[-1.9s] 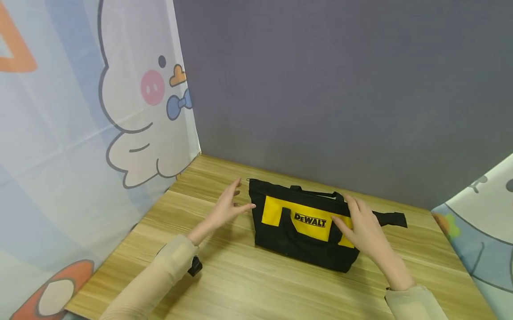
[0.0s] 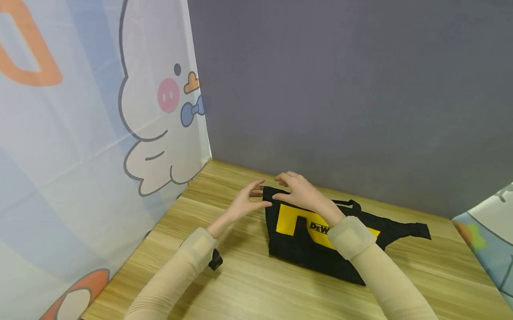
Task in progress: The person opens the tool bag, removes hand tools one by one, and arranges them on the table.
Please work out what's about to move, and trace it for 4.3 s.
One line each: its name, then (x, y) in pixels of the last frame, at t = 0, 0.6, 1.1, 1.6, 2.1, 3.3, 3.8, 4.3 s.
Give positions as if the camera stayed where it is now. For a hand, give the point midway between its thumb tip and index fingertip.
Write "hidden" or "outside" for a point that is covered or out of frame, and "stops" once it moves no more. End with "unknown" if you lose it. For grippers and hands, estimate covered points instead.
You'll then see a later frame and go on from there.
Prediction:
right hand: (273, 191) (262, 192) (261, 193) (263, 191) (270, 187) (277, 192) (281, 190) (283, 195)

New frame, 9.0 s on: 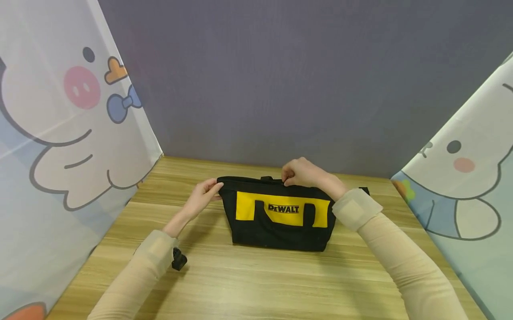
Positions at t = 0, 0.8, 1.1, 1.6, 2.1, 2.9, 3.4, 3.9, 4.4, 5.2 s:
right hand: (285, 186) (296, 186) (299, 186) (307, 187) (319, 187) (334, 190) (338, 189) (346, 188) (354, 192) (360, 192)

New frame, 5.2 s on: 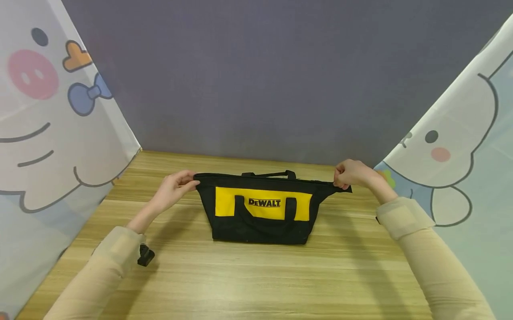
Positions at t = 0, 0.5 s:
right hand: (341, 185) (351, 188)

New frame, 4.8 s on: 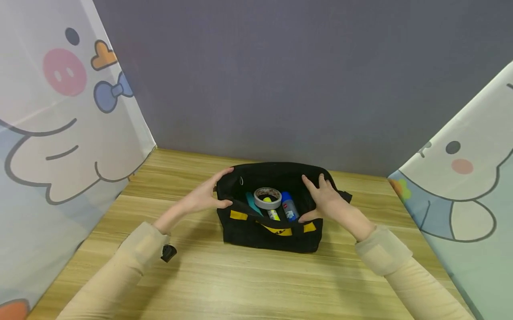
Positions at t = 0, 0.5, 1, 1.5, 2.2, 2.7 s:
right hand: (302, 199) (288, 200) (262, 197) stops

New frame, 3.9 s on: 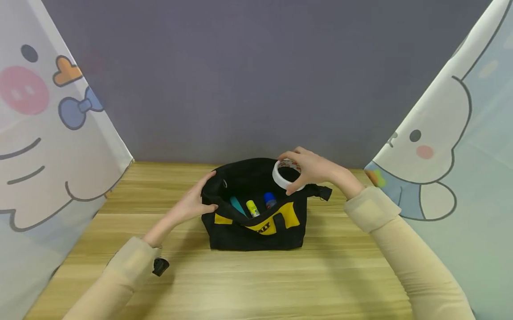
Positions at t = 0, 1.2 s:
roll of white tape: (289, 174) (329, 183)
right hand: (283, 176) (323, 185)

